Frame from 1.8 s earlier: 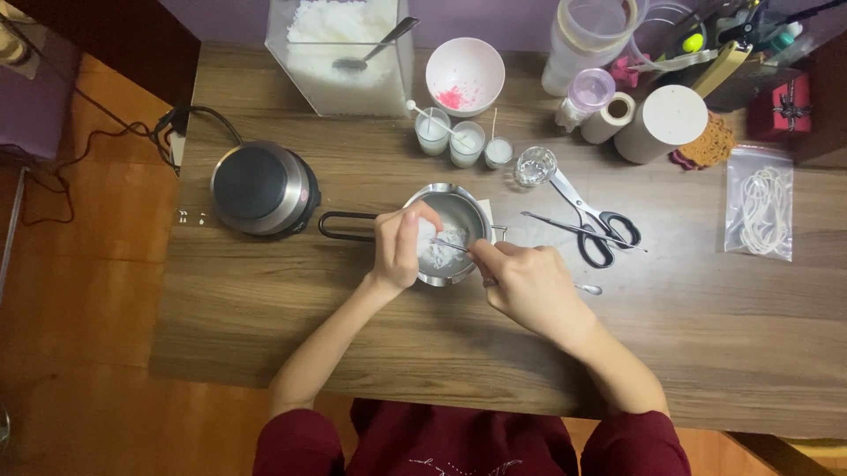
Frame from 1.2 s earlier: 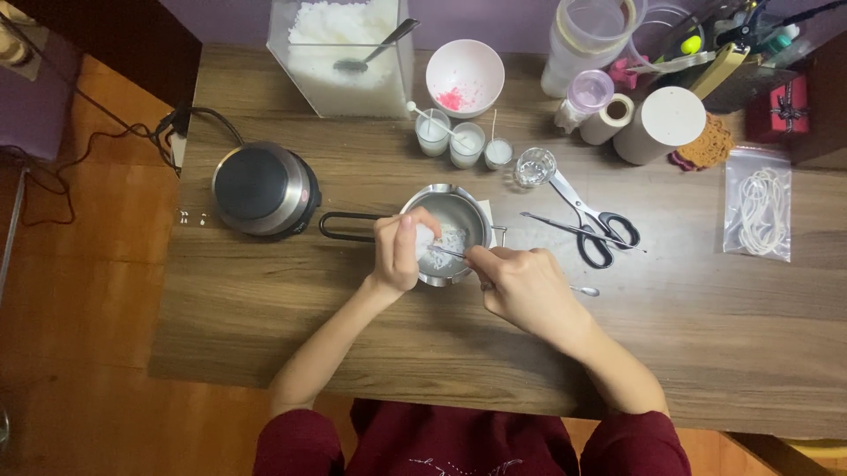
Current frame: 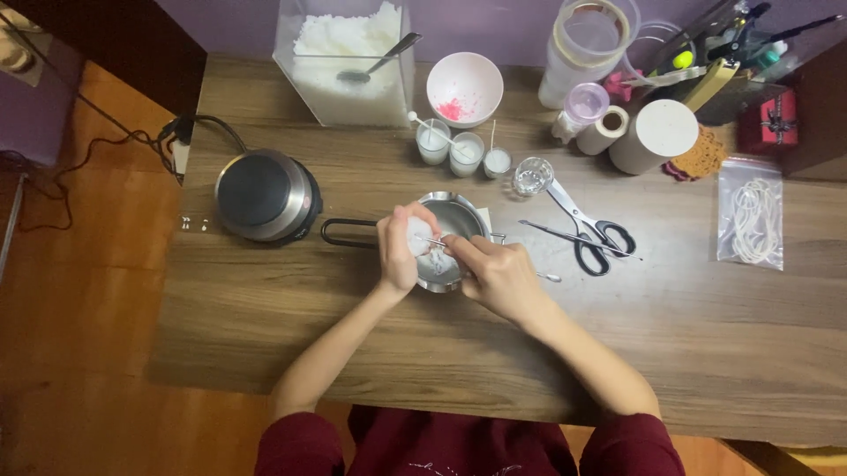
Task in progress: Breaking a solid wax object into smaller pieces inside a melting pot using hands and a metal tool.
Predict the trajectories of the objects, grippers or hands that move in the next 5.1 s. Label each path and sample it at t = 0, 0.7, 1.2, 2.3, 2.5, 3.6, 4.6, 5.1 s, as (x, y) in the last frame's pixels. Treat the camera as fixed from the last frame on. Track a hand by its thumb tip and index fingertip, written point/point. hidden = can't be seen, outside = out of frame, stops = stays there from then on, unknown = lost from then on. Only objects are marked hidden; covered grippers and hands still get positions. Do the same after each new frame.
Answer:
white cylindrical wax piece: (418, 234) (410, 213) (411, 228) (415, 226) (416, 225) (429, 232) (414, 229) (411, 231)
long thin metal spatula: (492, 259) (502, 231) (511, 251) (492, 266) (492, 255) (522, 269) (509, 270) (497, 272)
left hand: (400, 206)/(438, 234) (437, 211)/(426, 216) (400, 193)/(434, 230) (398, 201)/(435, 229) (395, 197)/(434, 223) (420, 209)/(442, 232) (403, 196)/(435, 230) (398, 196)/(433, 231)
right hand: (472, 264)/(458, 261) (484, 241)/(473, 241) (490, 256)/(466, 242) (470, 260)/(449, 234) (473, 251)/(444, 229) (495, 274)/(466, 241) (484, 271)/(460, 242) (473, 269)/(457, 243)

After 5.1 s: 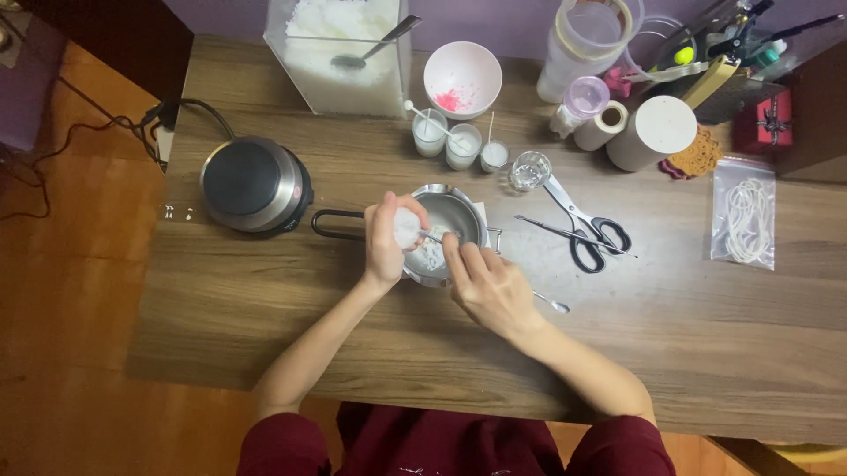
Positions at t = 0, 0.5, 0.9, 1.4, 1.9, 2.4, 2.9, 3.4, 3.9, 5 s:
white cylindrical wax piece: (405, 227) (401, 220) (414, 225) (413, 227) (409, 233) (406, 230) (425, 225) (392, 207) (397, 211) (403, 227)
long thin metal spatula: (492, 271) (496, 236) (511, 253) (510, 260) (494, 275) (502, 259) (516, 259) (501, 271) (470, 261) (496, 264)
left hand: (392, 191)/(428, 228) (392, 182)/(432, 215) (409, 201)/(434, 226) (405, 201)/(430, 230) (392, 205)/(427, 240) (392, 193)/(432, 228) (416, 195)/(445, 221) (383, 177)/(411, 202) (398, 180)/(419, 209) (397, 199)/(430, 232)
right hand: (468, 268)/(452, 241) (478, 243)/(447, 222) (488, 257)/(455, 229) (484, 264)/(451, 232) (470, 270)/(445, 240) (480, 261)/(450, 241) (484, 262)/(463, 233) (449, 285)/(460, 271) (433, 282)/(432, 272) (478, 265)/(455, 251)

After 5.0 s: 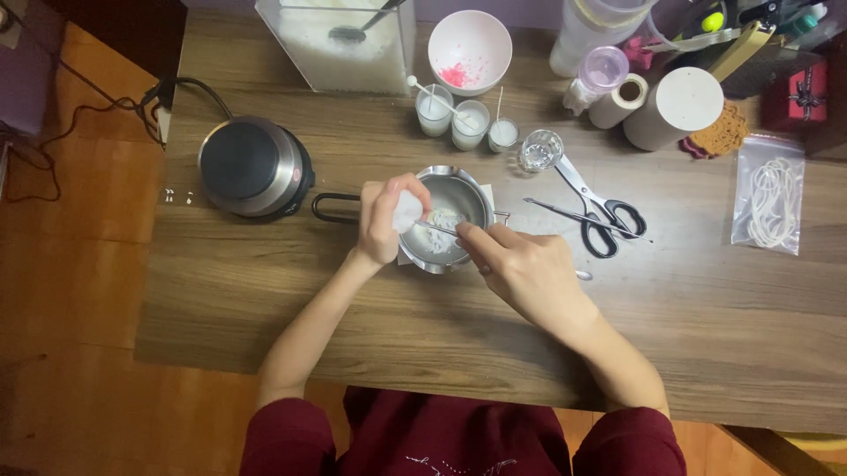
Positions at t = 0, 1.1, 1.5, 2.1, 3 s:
white cylindrical wax piece: (406, 210) (408, 213) (398, 208) (421, 202) (424, 214)
long thin metal spatula: (503, 249) (485, 262) (469, 231) (529, 239) (521, 242)
left hand: (400, 181)/(434, 215) (387, 184)/(425, 216) (378, 173)/(424, 204) (444, 198)/(442, 207) (425, 175)/(452, 213)
right hand: (485, 250)/(461, 235) (470, 260)/(443, 228) (464, 241)/(435, 218) (506, 247)/(474, 215) (504, 246)/(471, 221)

